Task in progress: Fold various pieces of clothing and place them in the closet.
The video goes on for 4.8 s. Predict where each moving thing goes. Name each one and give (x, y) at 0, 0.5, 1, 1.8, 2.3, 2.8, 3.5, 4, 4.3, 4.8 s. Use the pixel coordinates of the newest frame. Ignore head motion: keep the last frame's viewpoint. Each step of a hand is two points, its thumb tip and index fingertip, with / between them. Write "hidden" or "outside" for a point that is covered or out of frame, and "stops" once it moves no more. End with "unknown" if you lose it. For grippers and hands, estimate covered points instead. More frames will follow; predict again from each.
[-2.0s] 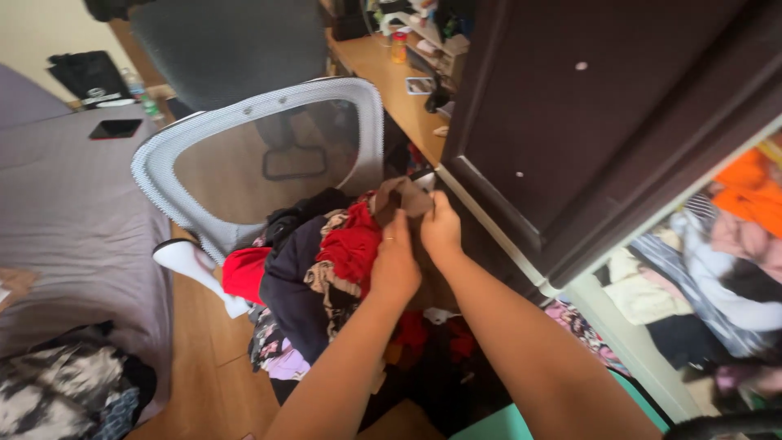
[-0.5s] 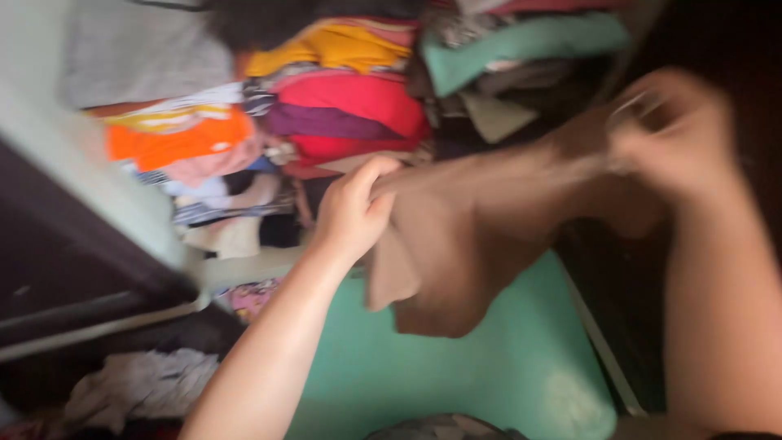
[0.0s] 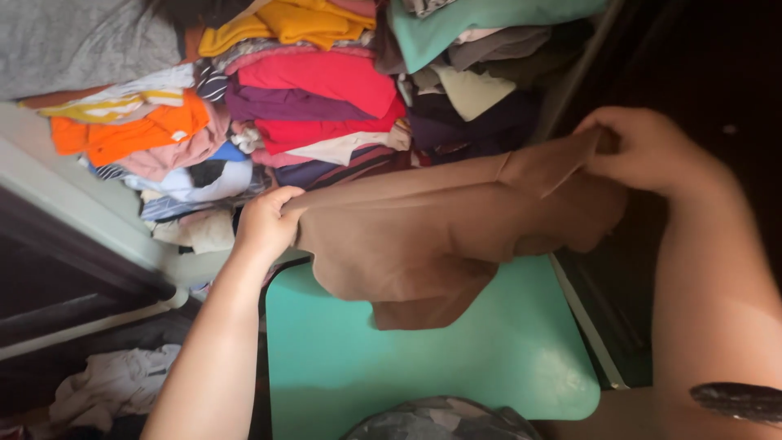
brown shirt: (446, 238) (443, 226) (405, 263) (515, 197) (451, 283) (448, 295) (438, 328) (433, 326) (411, 308) (407, 294)
left hand: (300, 207)/(303, 193) (432, 258)/(424, 235) (361, 209)/(364, 179) (370, 105)/(375, 86) (314, 255)/(321, 250) (345, 331)/(347, 324) (337, 302)/(326, 299) (348, 343)/(338, 340) (283, 281)/(308, 280) (297, 289)/(308, 286)
right hand: (583, 163)/(579, 136) (439, 152)/(439, 129) (436, 257)/(425, 218) (622, 128)/(647, 98) (375, 367)/(360, 338) (361, 348)/(353, 332) (524, 288)/(567, 268) (517, 303)/(525, 294) (530, 242)/(537, 231) (507, 247)/(509, 227)

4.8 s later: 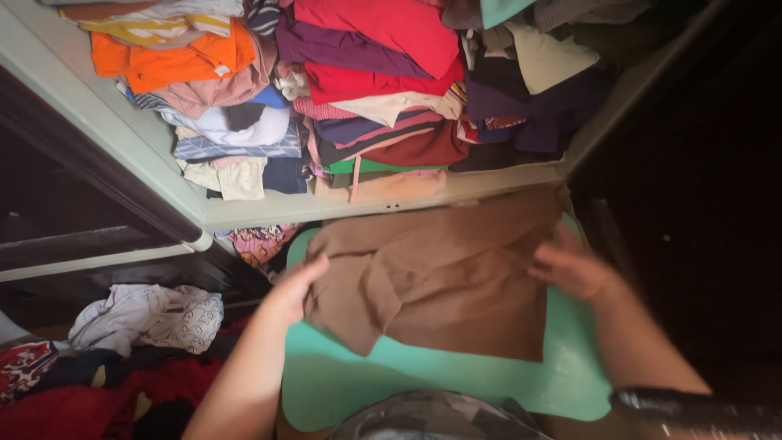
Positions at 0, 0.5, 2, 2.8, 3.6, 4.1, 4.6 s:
brown shirt: (434, 279) (441, 288) (475, 263) (493, 257) (456, 280) (466, 179) (450, 269)
left hand: (321, 256)/(331, 254) (321, 266)/(343, 268) (394, 298)/(389, 278) (337, 284)/(328, 244) (311, 296)/(304, 237) (244, 196)/(251, 162) (319, 346)/(333, 338)
right hand: (550, 246)/(553, 224) (520, 280)/(529, 270) (581, 205)/(579, 183) (648, 185)/(646, 174) (619, 228)/(621, 207) (777, 177)/(766, 187) (578, 319)/(576, 315)

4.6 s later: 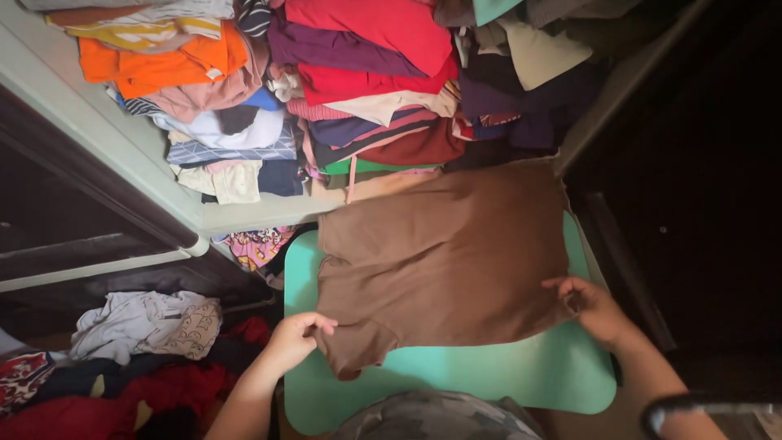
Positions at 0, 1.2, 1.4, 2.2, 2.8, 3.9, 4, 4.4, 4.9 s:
brown shirt: (442, 263) (448, 264) (446, 268) (452, 272) (442, 271) (444, 270) (444, 267) (442, 273) (445, 298)
left hand: (313, 341)/(327, 333) (335, 296)/(331, 283) (336, 304)/(331, 292) (370, 308)/(366, 285) (333, 309)/(302, 280) (316, 195)/(310, 198) (323, 187)/(309, 183) (337, 187)/(328, 171) (331, 293)/(318, 296)
right hand: (570, 310)/(567, 306) (563, 272)/(568, 268) (558, 286)/(572, 273) (515, 294)/(525, 258) (543, 293)/(562, 263) (537, 180)/(549, 171) (541, 177)/(551, 168) (536, 191)/(537, 184) (557, 254)/(571, 249)

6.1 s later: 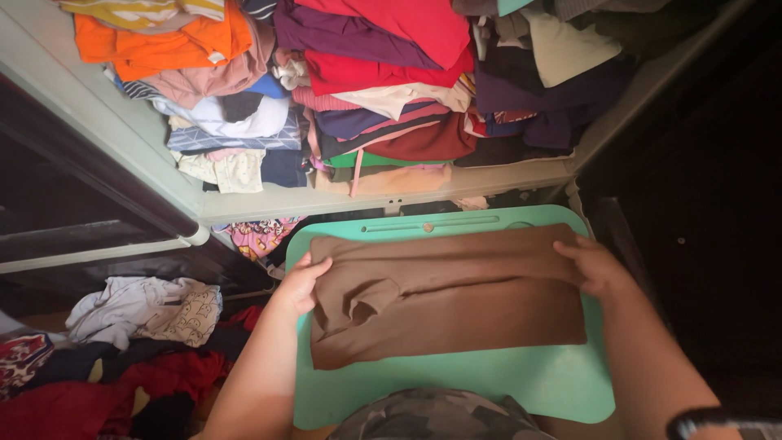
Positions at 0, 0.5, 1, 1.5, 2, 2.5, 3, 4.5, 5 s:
brown shirt: (447, 293) (448, 289) (450, 288) (451, 289) (448, 290) (407, 295) (362, 299) (388, 280) (423, 121)
left hand: (330, 260)/(331, 248) (345, 288)/(321, 243) (368, 319)/(366, 297) (411, 294)/(399, 255) (418, 302)/(401, 260) (362, 252)/(385, 246) (318, 303)/(310, 273) (313, 249)/(341, 231) (338, 80)/(322, 13)
right hand: (557, 242)/(561, 236) (552, 265)/(557, 240) (397, 325)/(387, 302) (536, 269)/(578, 243) (539, 273)/(552, 262) (425, 251)/(427, 222) (379, 324)/(370, 277) (400, 236)/(415, 189) (509, 37)/outside

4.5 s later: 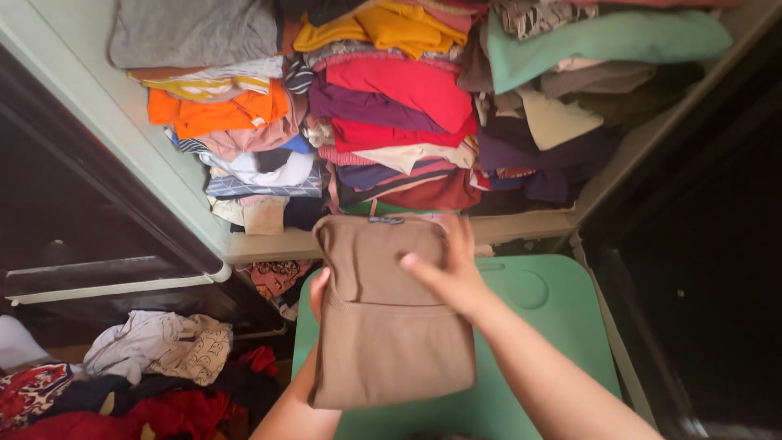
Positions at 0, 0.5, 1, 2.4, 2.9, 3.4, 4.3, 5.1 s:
brown shirt: (393, 312) (424, 170) outside outside outside outside hidden hidden
red shirt: (86, 420) hidden hidden hidden hidden hidden outside (112, 377)
left hand: (325, 282)/(351, 267) (362, 139)/(352, 93) outside outside outside outside outside (10, 360)/(37, 336)
right hand: (405, 268)/(419, 228) (485, 114)/(488, 59) outside outside outside outside outside (168, 364)/(117, 301)

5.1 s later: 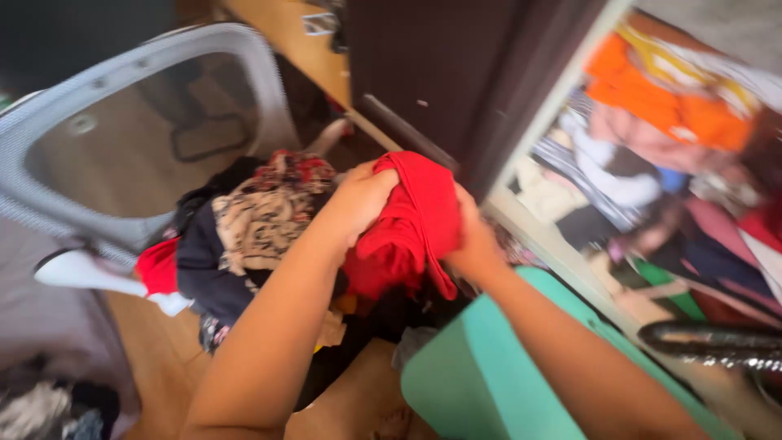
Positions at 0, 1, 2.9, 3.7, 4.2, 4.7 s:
red shirt: (406, 226) outside outside outside outside outside
left hand: (397, 175)/(413, 171) (645, 434)/(661, 411) (554, 231)/(556, 249) (507, 333)/(514, 330) (576, 361)/(570, 337) (587, 380)/(583, 358)
right hand: (433, 252)/(449, 186) outside outside outside outside outside

